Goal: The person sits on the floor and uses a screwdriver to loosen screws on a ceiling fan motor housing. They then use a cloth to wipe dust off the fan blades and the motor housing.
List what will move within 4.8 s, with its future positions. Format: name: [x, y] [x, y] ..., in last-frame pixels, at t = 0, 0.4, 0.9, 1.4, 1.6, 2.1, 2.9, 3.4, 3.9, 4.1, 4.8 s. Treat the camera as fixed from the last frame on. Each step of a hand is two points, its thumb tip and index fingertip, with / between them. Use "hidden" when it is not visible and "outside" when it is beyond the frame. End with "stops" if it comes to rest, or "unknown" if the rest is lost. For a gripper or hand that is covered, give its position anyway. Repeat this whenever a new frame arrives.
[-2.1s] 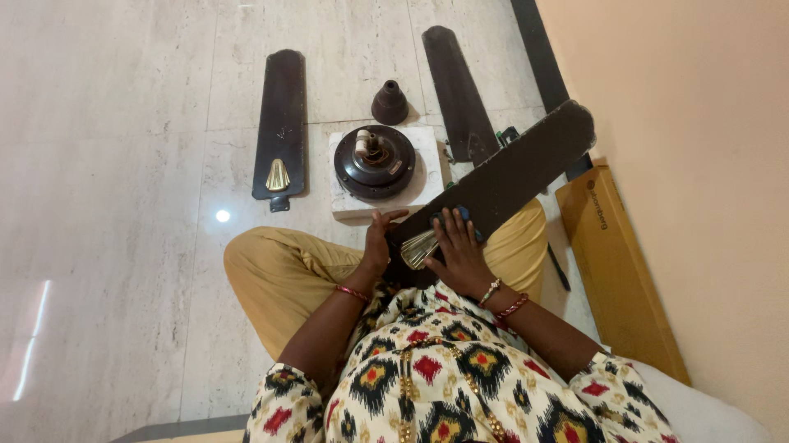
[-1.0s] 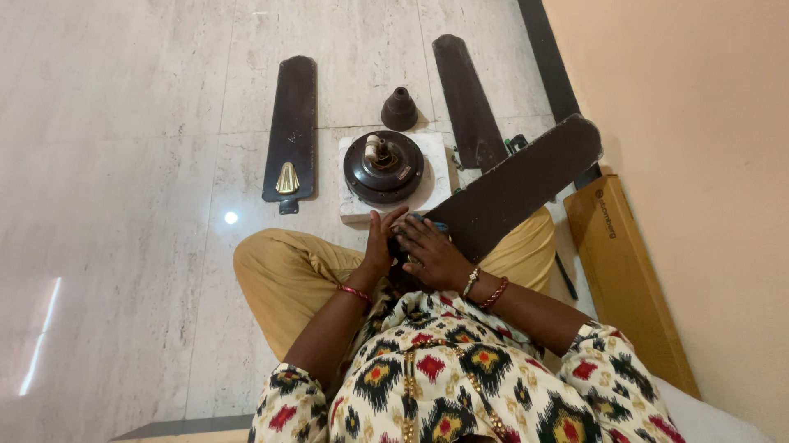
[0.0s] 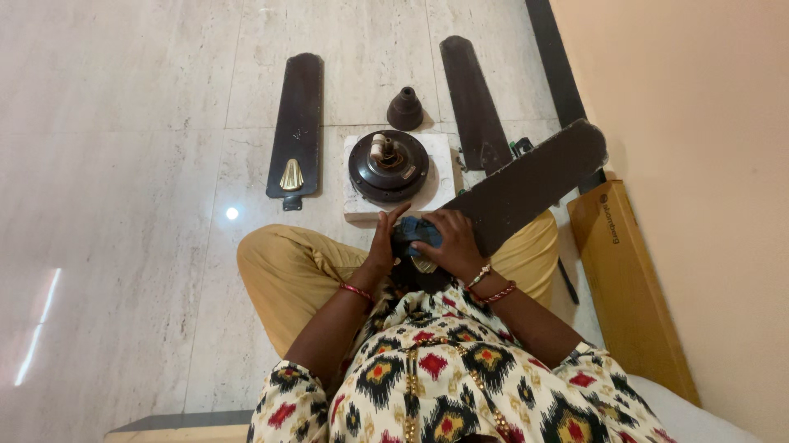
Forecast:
blue cloth: [418, 231] [419, 237] [425, 234] [425, 240] [425, 232] [434, 227] [441, 226] [438, 230] [427, 225] [415, 236] [406, 259]
left hand: [380, 211]/[410, 203] [383, 213]/[420, 217] [411, 224]/[419, 230] [413, 225]/[414, 230] [413, 223]/[415, 227] [421, 231]/[420, 228] [418, 237]/[419, 235] [402, 219]/[414, 210] [389, 208]/[425, 212] stops
right hand: [416, 246]/[425, 218] [427, 241]/[431, 231] [436, 228]/[442, 223] [426, 251]/[426, 227] [431, 239]/[430, 224] [438, 223]/[439, 211] [450, 210]/[449, 208] [434, 241]/[442, 219] [413, 249]/[423, 227] [404, 257]/[412, 238] [404, 293]/[410, 283]

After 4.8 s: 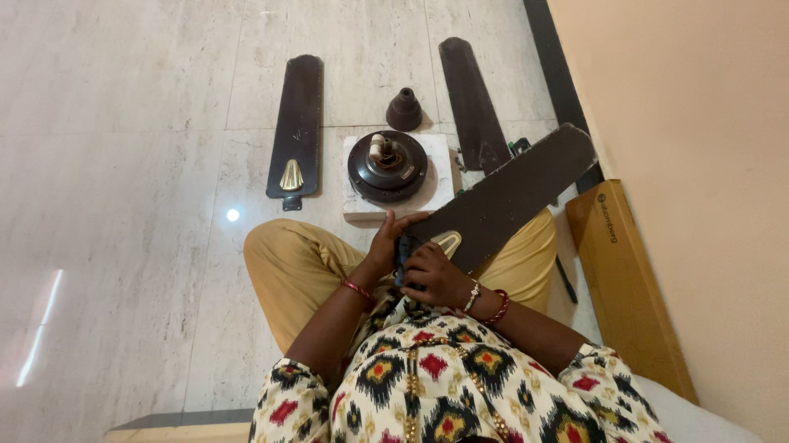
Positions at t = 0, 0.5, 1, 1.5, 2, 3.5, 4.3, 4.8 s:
dark brown fan blade with gold ornament: [501, 207] [500, 206] [500, 205] [499, 204] [498, 202] [528, 220] stops
blue cloth: [406, 258] [410, 267] [413, 266] [421, 263] [427, 263] [523, 205] stops
dark brown fan blade with gold ornament: [297, 129] [297, 129] [297, 129] [297, 129] [297, 129] [302, 112] [303, 111] [281, 82]
left hand: [388, 208]/[427, 215] [388, 207]/[426, 216] [396, 213]/[426, 218] [422, 235]/[430, 230] [411, 226]/[428, 230] [328, 159]/[279, 148] [329, 178]/[284, 156] [300, 129]/[279, 131]
right hand: [403, 293]/[410, 282] [407, 294]/[415, 285] [418, 296]/[414, 288] [427, 292]/[423, 287] [435, 296]/[431, 290] [511, 217]/[529, 196] stops

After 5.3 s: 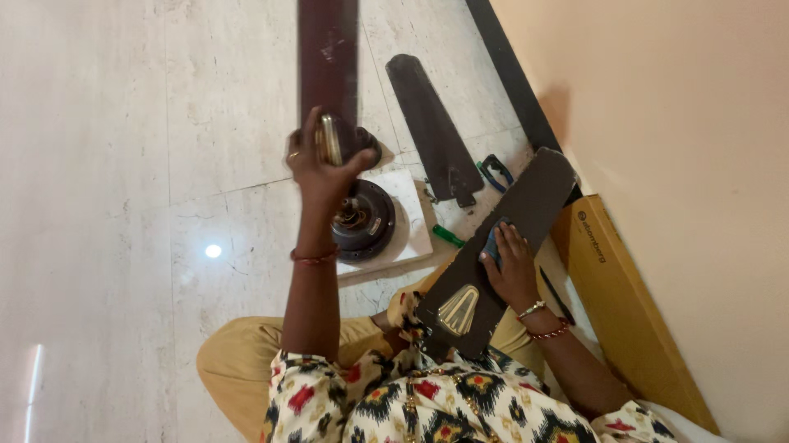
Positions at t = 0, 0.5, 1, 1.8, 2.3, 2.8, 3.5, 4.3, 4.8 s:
dark brown fan blade with gold ornament: [497, 255] [495, 255] [494, 254] [488, 251] [475, 252] [468, 250] [471, 242] [476, 241] [481, 230]
blue cloth: [494, 241] [491, 243] [492, 243] [479, 246] [428, 280] [396, 303] [376, 304] [383, 305] [382, 307]
dark brown fan blade with gold ornament: [328, 68] [461, 159] [468, 169] [450, 198] stops
left hand: [369, 159]/[318, 116] [467, 217]/[431, 185] [463, 226]/[435, 195] [424, 313]/[425, 295] [399, 310]/[400, 287] [350, 281]/[385, 282] [347, 288]/[384, 288] [333, 296]/[370, 271] [325, 304]/[366, 277]
right hand: [485, 254]/[498, 228] [482, 254]/[495, 229] [480, 254]/[493, 229] [468, 255]/[482, 231] [429, 293]/[428, 266] [399, 344]/[386, 323] [381, 336]/[366, 310] [383, 340]/[374, 329] [381, 347]/[371, 334]

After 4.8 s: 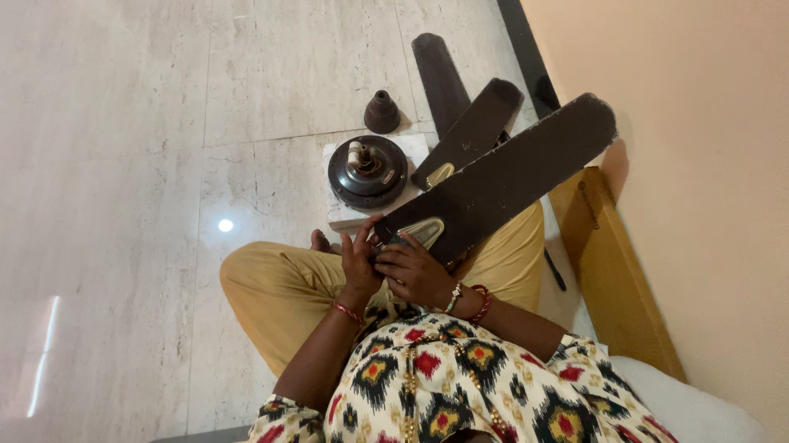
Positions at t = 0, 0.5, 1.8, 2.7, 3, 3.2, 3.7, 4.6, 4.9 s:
blue cloth: [392, 244] [393, 248] [426, 258] [411, 256] [387, 249] [387, 245] [388, 234] [383, 249] [384, 238]
left hand: [338, 234]/[379, 217] [333, 236]/[376, 218] [373, 233]/[388, 215] [345, 232]/[388, 217] stops
right hand: [387, 280]/[378, 267] [386, 286]/[377, 274] [419, 275]/[418, 254] [409, 287]/[403, 267] [389, 280]/[380, 262] [388, 266]/[379, 248] [392, 263]/[381, 247] [388, 283]/[381, 275] [387, 267]/[381, 253]

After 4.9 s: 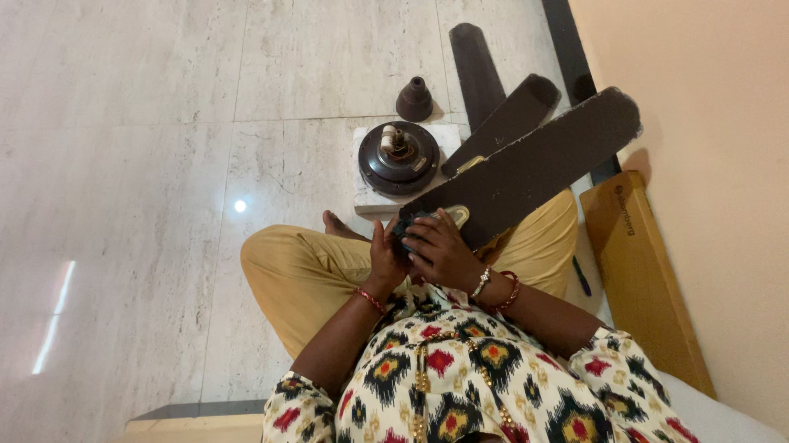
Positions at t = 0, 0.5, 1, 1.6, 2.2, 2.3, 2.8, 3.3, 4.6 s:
blue cloth: [411, 228] [459, 209] [463, 248] [413, 236] [420, 209] [412, 210] [414, 214] [456, 209] [486, 214]
left hand: [373, 222]/[409, 213] [377, 221]/[412, 211] [375, 219]/[411, 209] [371, 222]/[408, 214] [369, 223]/[405, 211] [369, 223]/[405, 212] [370, 225]/[407, 212] [371, 225]/[406, 211] [353, 213]/[395, 202]
right hand: [412, 256]/[406, 242] [455, 220]/[458, 205] [451, 254]/[457, 244] [410, 263]/[409, 253] [409, 218]/[425, 205] [406, 224]/[419, 214] [421, 222]/[416, 213] [457, 215]/[467, 209] [489, 223]/[492, 213]

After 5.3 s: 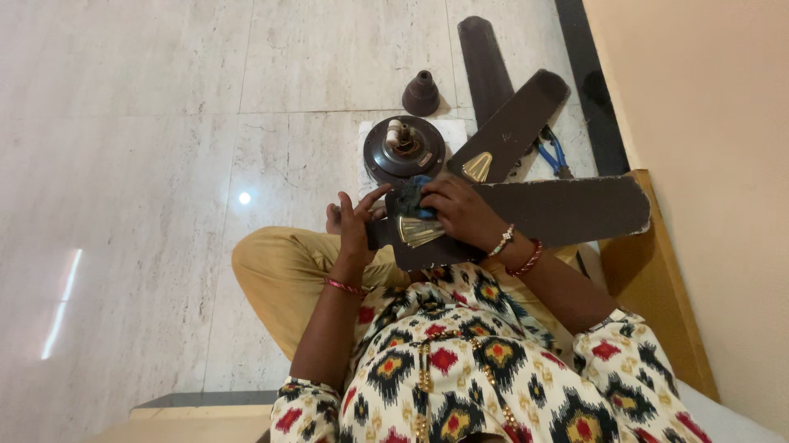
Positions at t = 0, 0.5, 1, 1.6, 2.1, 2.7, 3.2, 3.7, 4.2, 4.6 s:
dark brown fan blade with gold ornament: [512, 217] [511, 216] [512, 218] [517, 220] [519, 220] [518, 221] [508, 198] stops
blue cloth: [413, 198] [375, 216] [379, 237] [387, 210] [420, 189] [452, 208] [454, 205] [460, 220] [420, 235] [401, 243]
left hand: [338, 191]/[391, 187] [333, 197]/[382, 186] [334, 198]/[384, 188] [344, 197]/[392, 190] [348, 197]/[395, 193] [395, 206]/[399, 200] stops
right hand: [436, 213]/[426, 204] [391, 240]/[382, 228] [401, 263]/[394, 257] [397, 233]/[395, 225] [422, 213]/[426, 205] [445, 223]/[452, 215] [448, 219]/[455, 206] [450, 230]/[461, 222] [415, 262]/[419, 252] [409, 276]/[401, 265]

